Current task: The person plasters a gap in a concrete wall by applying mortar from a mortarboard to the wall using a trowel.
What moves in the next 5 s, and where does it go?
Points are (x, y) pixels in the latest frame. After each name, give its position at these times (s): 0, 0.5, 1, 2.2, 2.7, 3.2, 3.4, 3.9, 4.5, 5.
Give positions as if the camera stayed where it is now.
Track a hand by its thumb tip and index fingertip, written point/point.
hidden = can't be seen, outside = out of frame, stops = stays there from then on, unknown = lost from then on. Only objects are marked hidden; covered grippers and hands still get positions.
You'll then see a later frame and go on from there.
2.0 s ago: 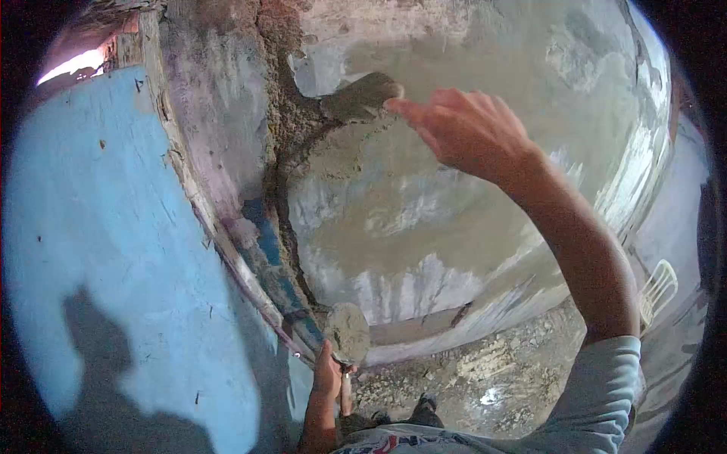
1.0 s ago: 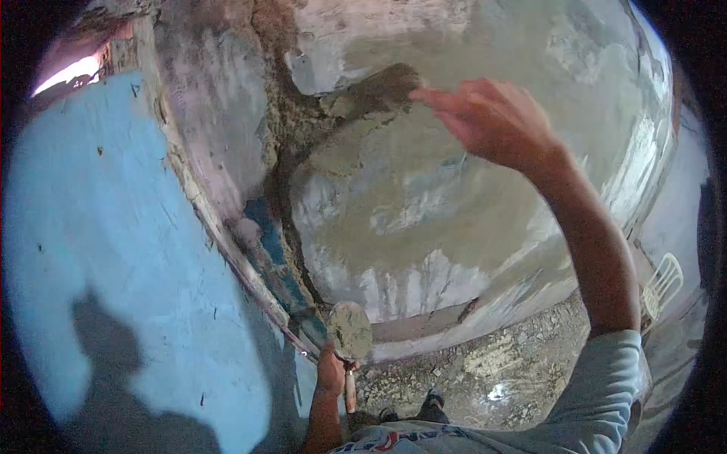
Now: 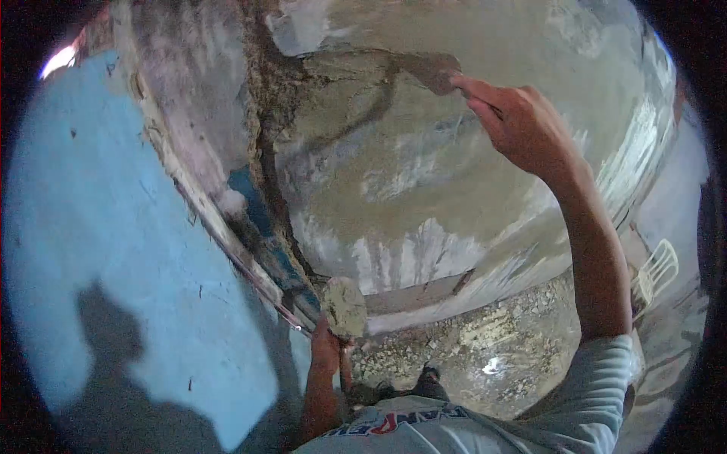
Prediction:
pointed trowel with yellow handle: (435, 73) (428, 103) (432, 103) (370, 303) (382, 311) (397, 317) (390, 325) (380, 329) (378, 332) (360, 143)
round-bladed mortarboard trowel with wooden handle: (344, 309) (352, 312) (358, 314) (351, 310) (369, 324) (368, 313) (366, 312) (368, 311) (368, 314) (354, 310)
left hand: (320, 316)/(337, 311) (329, 318)/(346, 311) (336, 318)/(351, 311) (324, 313)/(346, 314) (364, 335)/(362, 320) (355, 321)/(367, 323) (353, 319)/(364, 323) (344, 318)/(360, 316) (340, 321)/(344, 321) (330, 320)/(353, 316)
right hand: (474, 101)/(456, 84) (468, 126)/(453, 107) (461, 132)/(449, 119) (412, 320)/(418, 315) (418, 315)/(418, 307) (417, 329)/(421, 340) (406, 341)/(407, 356) (394, 347)/(395, 360) (395, 350)/(397, 361) (401, 199)/(390, 173)

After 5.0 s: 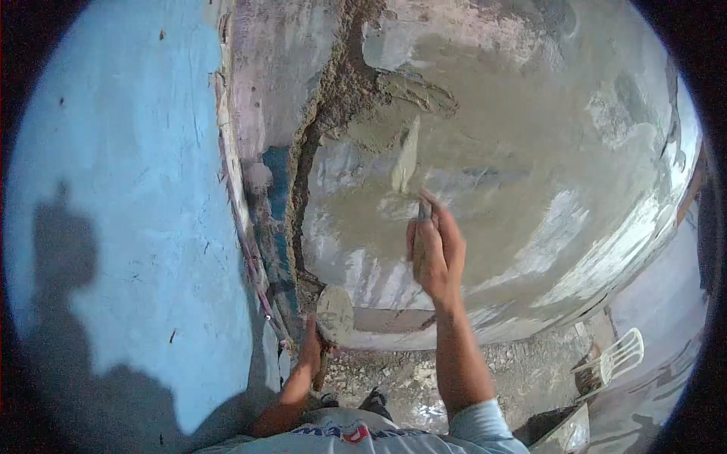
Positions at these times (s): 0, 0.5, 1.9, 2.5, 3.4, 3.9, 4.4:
pointed trowel with yellow handle: (407, 165) (409, 132) (464, 141) (389, 182) (420, 347) (466, 391) (503, 444)
round-bladed mortarboard trowel with wooden handle: (335, 314) (325, 312) (319, 312) (322, 313) (341, 320) (383, 324) (517, 385)
left hand: (310, 317)/(331, 320) (300, 315)/(313, 314) (294, 314)/(309, 311) (296, 314)/(314, 311) (318, 317)/(317, 317) (371, 315)/(371, 315) (521, 373)/(513, 380)
right hand: (426, 222)/(422, 197) (422, 186)/(426, 157) (468, 187)/(473, 167) (403, 223)/(404, 204) (423, 364)/(417, 361) (459, 404)/(452, 405) outside

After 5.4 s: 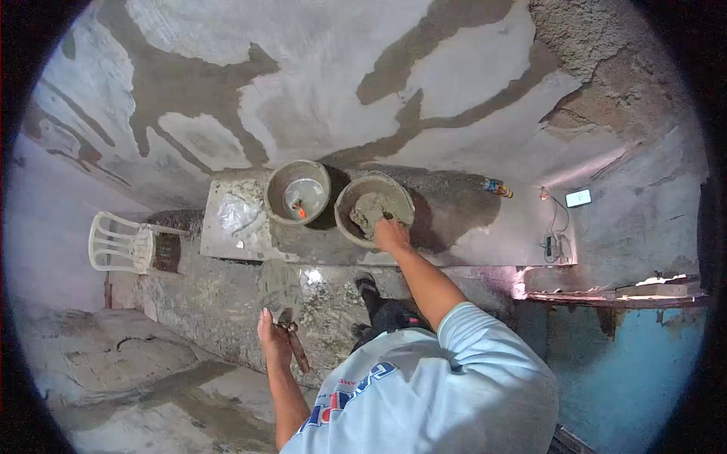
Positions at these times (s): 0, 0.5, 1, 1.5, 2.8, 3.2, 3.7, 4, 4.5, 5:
pointed trowel with yellow handle: (381, 215) (358, 214) (364, 205) (330, 203) (368, 214) (362, 215) (354, 196) (343, 204) (371, 217) (337, 210)
round-bladed mortarboard trowel with wooden handle: (278, 291) (251, 253) (267, 216) (334, 197) (248, 237) (262, 223) (331, 208) (354, 200) (354, 205) (339, 193)
left hand: (264, 310)/(273, 306) (235, 268)/(246, 269) (246, 225)/(261, 225) (312, 203)/(338, 205) (226, 236)/(243, 235) (240, 225)/(258, 225) (308, 209)/(329, 213) (336, 205)/(358, 211) (333, 203)/(354, 210) (322, 198)/(345, 201)
right hand: (382, 232)/(382, 226) (356, 219)/(364, 223) (362, 229)/(369, 223) (320, 244)/(333, 228) (360, 226)/(367, 228) (364, 227)/(372, 229) (348, 235)/(363, 224) (325, 242)/(343, 227) (349, 261)/(367, 249) (316, 246)/(334, 232)

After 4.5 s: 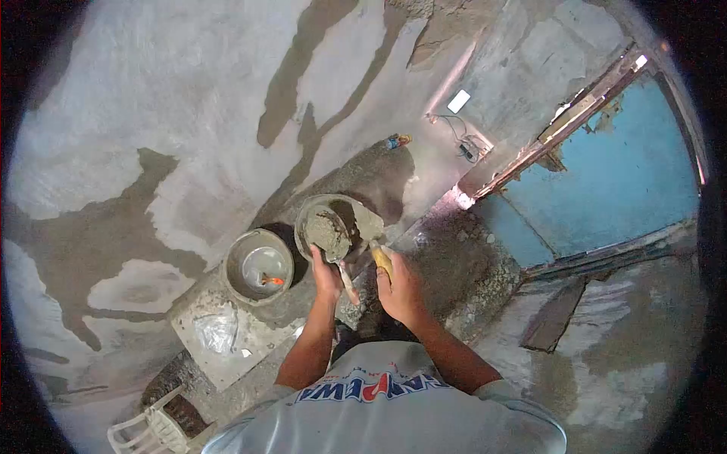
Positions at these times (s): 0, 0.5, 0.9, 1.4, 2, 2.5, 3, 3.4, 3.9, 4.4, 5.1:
pointed trowel with yellow handle: (368, 225) (333, 243) (339, 227) (373, 213) (524, 226) (574, 239) (574, 259) (581, 244) (575, 253) (575, 248) (578, 247)
round-bladed mortarboard trowel with wooden handle: (327, 234) (309, 235) (316, 241) (356, 241) (532, 202) (580, 228) (578, 257) (585, 247) (579, 257) (579, 252) (583, 250)
left hand: (311, 245)/(328, 238) (301, 248)/(317, 237) (301, 255)/(319, 241) (343, 262)/(345, 245) (529, 206)/(525, 204) (530, 163)/(531, 175) (476, 107)/(470, 116) (479, 93)/(475, 100) (496, 98)/(491, 103) (491, 96)/(486, 101) (482, 97)/(477, 101)
right hand: (382, 270)/(386, 250) (342, 285)/(345, 262) (361, 280)/(361, 252) (385, 232)/(382, 227) (523, 236)/(515, 236) (567, 238)/(564, 241) (564, 251)/(560, 252) (571, 231)/(568, 233) stops

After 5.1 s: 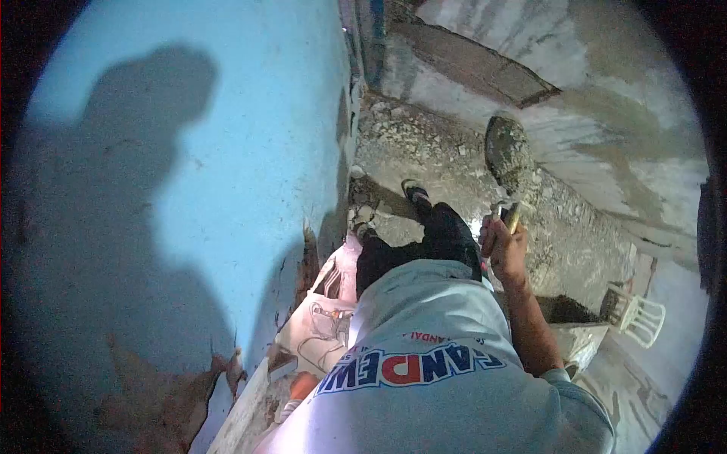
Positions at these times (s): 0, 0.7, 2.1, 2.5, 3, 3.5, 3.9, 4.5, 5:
pointed trowel with yellow handle: (517, 182) (518, 185) (465, 100) (450, 56) (493, 22) (497, 39) outside hidden hidden
round-bladed mortarboard trowel with wooden handle: (509, 154) (507, 158) (434, 83) (416, 32) (433, 26) (456, 41) (417, 2) outside outside
left hand: (263, 375)/(269, 369) (265, 373)/(270, 369) (450, 117)/(440, 99) (400, 64)/(410, 66) (411, 35)/(425, 41) (436, 57)/(449, 67) (396, 13)/(402, 19) outside outside
right hand: (495, 212)/(491, 220) (500, 217)/(496, 227) (471, 130)/(474, 131) (445, 83)/(447, 84) (523, 56)/(520, 41) (528, 79)/(522, 53) (501, 29)/(495, 13) unknown

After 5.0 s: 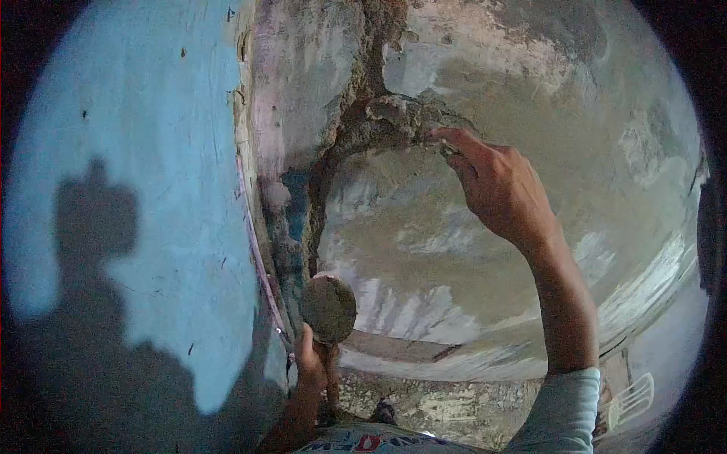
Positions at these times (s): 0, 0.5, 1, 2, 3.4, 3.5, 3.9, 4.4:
pointed trowel with yellow handle: (400, 118) (449, 139) (413, 105) (394, 137) (441, 129) (437, 130) (427, 168) (410, 151)
round-bladed mortarboard trowel with wooden handle: (328, 309) (331, 298) (333, 300) (326, 302) (338, 303) (344, 305) (332, 307) (333, 305)
left hand: (300, 324)/(320, 319) (305, 311)/(317, 304) (311, 312)/(327, 312) (302, 317)/(317, 307) (310, 313)/(329, 312) (318, 315)/(338, 311) (308, 320)/(324, 318) (308, 318)/(319, 319)
right hand: (461, 158)/(451, 147) (490, 184)/(480, 157) (465, 143)/(451, 124) (447, 176)/(441, 159) (474, 164)/(472, 154) (471, 167)/(468, 161) (466, 182)/(462, 173) (443, 204)/(435, 172)

